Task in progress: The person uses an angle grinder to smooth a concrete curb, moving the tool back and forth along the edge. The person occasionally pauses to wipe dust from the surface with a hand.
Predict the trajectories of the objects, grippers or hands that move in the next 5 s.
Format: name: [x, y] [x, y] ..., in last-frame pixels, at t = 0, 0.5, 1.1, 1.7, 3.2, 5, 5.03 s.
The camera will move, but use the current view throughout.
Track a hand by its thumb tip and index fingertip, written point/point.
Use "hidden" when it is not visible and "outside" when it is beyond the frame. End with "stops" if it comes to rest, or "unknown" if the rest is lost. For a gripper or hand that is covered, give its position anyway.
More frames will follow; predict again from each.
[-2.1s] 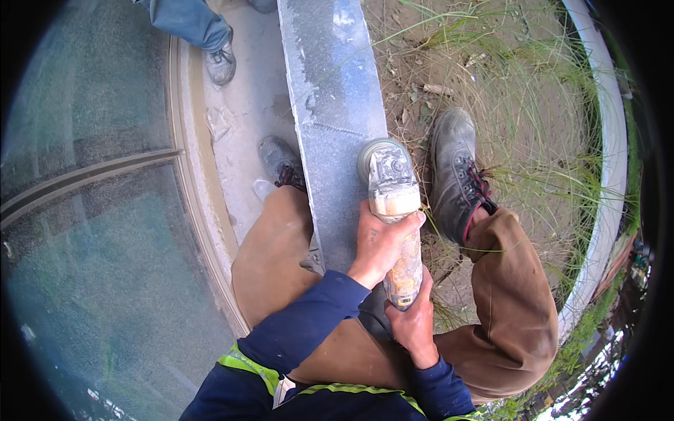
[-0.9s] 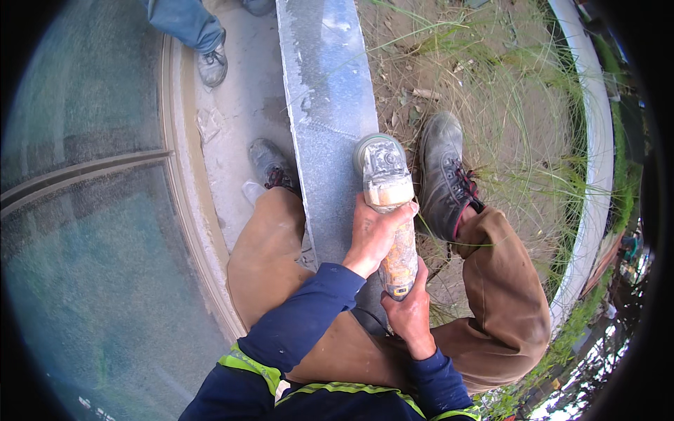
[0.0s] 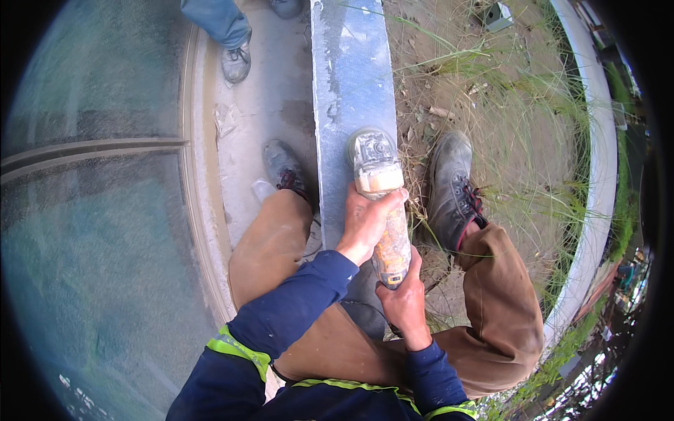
dusty orange angle grinder: [383, 205] [392, 209] [369, 188] [378, 195] [374, 194] [396, 209] [397, 211]
left hand: [402, 191]/[394, 180] [413, 197]/[395, 184] [387, 171]/[372, 162] [396, 177]/[383, 167] [392, 177]/[382, 168] [417, 196]/[411, 187] [418, 197]/[412, 188]
right hand: [380, 286]/[411, 246] [387, 286]/[418, 247] [375, 271]/[404, 228] [377, 274]/[408, 231] [377, 274]/[408, 231] [387, 286]/[420, 249] [388, 287]/[419, 250]

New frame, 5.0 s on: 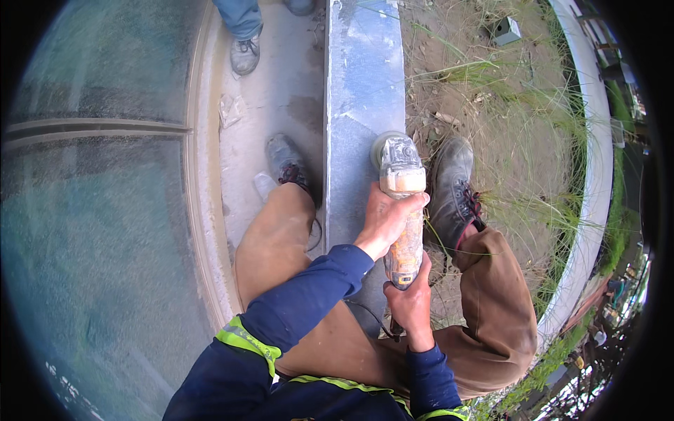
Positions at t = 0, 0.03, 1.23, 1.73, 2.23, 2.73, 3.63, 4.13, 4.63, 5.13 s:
dusty orange angle grinder: [402, 208] [403, 210] [383, 189] [391, 202] [394, 210] [394, 212] [390, 204] [405, 220] [411, 208] [414, 211]
left hand: [424, 196]/[418, 188] [425, 197]/[419, 188] [404, 173]/[400, 165] [410, 186]/[404, 179] [412, 192]/[405, 185] [411, 196]/[405, 188] [409, 189]/[404, 181] [427, 208]/[405, 194] [432, 195]/[415, 186] [432, 198]/[423, 188]
right hand: [389, 283]/[422, 249] [389, 284]/[421, 250] [379, 269]/[410, 230] [385, 281]/[415, 243] [388, 286]/[419, 249] [389, 290]/[418, 252] [385, 284]/[415, 245] [392, 295]/[424, 260] [397, 284]/[427, 249] [397, 284]/[431, 250]

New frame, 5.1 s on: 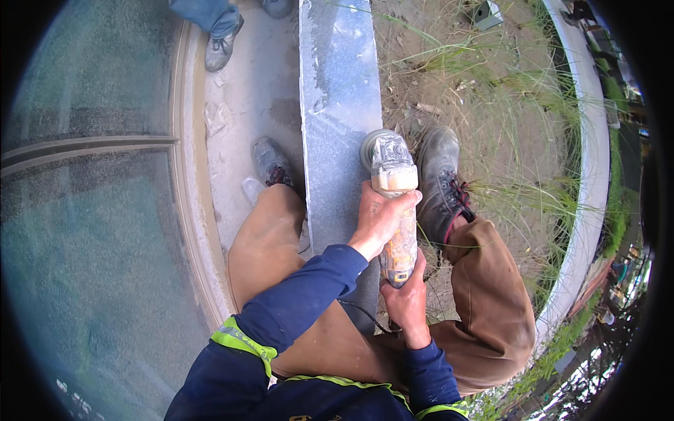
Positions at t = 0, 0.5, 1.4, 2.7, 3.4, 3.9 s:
dusty orange angle grinder: [396, 206] [392, 214] [391, 209] [276, 195] [276, 190] [293, 172]
left hand: [412, 192]/[404, 181] [414, 205]/[393, 191] [413, 197]/[397, 187] [238, 163]/[258, 150] [237, 160]/[262, 142] [260, 133]/[289, 124]
right hand: [385, 282]/[417, 245] [381, 293]/[412, 256] [383, 285]/[415, 248] [361, 59]/[366, 30] [324, 140]/[317, 100] [385, 47]/[400, 47]

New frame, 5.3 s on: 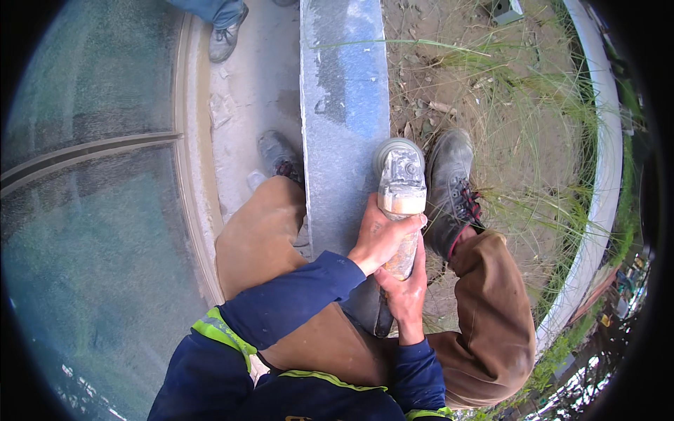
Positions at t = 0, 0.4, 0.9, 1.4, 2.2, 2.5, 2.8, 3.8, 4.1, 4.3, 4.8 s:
dusty orange angle grinder: [399, 219] [394, 212] [395, 209] [391, 207] [391, 212] [386, 208] [400, 209] [393, 208] [389, 208] [395, 210] [395, 207]
left hand: [422, 218]/[400, 198] [421, 207]/[397, 188] [419, 203]/[399, 185] [415, 203]/[395, 184] [412, 203]/[404, 189] [409, 202]/[399, 183] [421, 201]/[401, 182] [415, 201]/[406, 184] [413, 203]/[393, 183] [418, 205]/[400, 186] [416, 199]/[407, 183]
right hand: [376, 268]/[413, 230] [377, 260]/[413, 222] [374, 257]/[413, 219] [371, 258]/[410, 219] [363, 279]/[404, 237] [361, 277]/[398, 236] [367, 273]/[405, 238] [365, 274]/[403, 237] [362, 276]/[400, 239] [364, 277]/[403, 241] [366, 272]/[405, 236]

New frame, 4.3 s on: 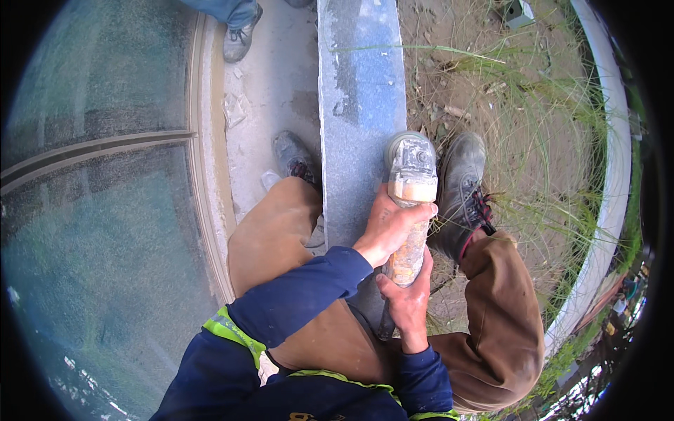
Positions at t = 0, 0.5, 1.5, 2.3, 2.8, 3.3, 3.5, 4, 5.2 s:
dusty orange angle grinder: [410, 213] [410, 210] [375, 188] [375, 187] [368, 186] [400, 201] [363, 185] [395, 201] [403, 200]
left hand: [433, 208]/[415, 189] [431, 202]/[422, 186] [399, 180]/[393, 165] [398, 180]/[388, 164] [388, 177]/[382, 162] [421, 193]/[415, 179] [384, 179]/[377, 164] [418, 194]/[408, 178] [426, 193]/[417, 178]
right hand: [378, 278]/[416, 243] [380, 273]/[418, 239] [361, 260]/[403, 219] [360, 260]/[402, 217] [353, 259]/[396, 217] [372, 267]/[413, 230] [350, 259]/[391, 216] [367, 268]/[409, 231] [375, 268]/[413, 234]

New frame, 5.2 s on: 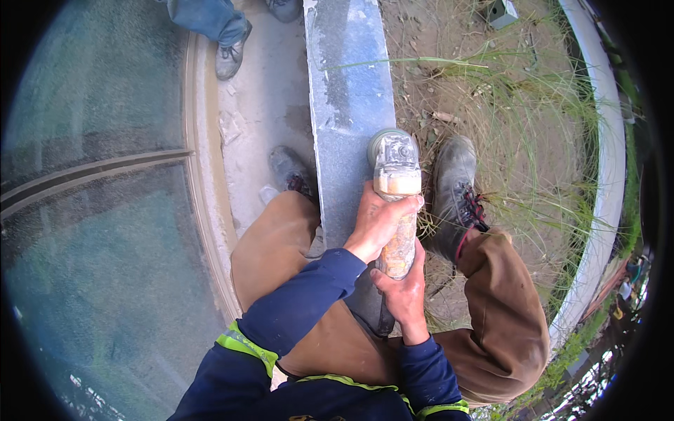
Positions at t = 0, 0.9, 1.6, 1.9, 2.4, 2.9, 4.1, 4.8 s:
dusty orange angle grinder: [396, 206] [396, 205] [406, 210] [402, 210] [405, 204] [356, 192] [371, 191] [392, 193]
left hand: [417, 198]/[408, 184] [417, 196]/[410, 184] [426, 206]/[419, 193] [426, 206]/[411, 191] [427, 197]/[410, 183] [370, 178]/[369, 170] [388, 177]/[379, 166] [413, 179]/[384, 161]
right hand: [373, 273]/[408, 238] [374, 269]/[410, 233] [379, 275]/[415, 241] [378, 275]/[414, 241] [380, 269]/[416, 233] [349, 261]/[386, 218] [357, 259]/[394, 219] [372, 256]/[404, 220]

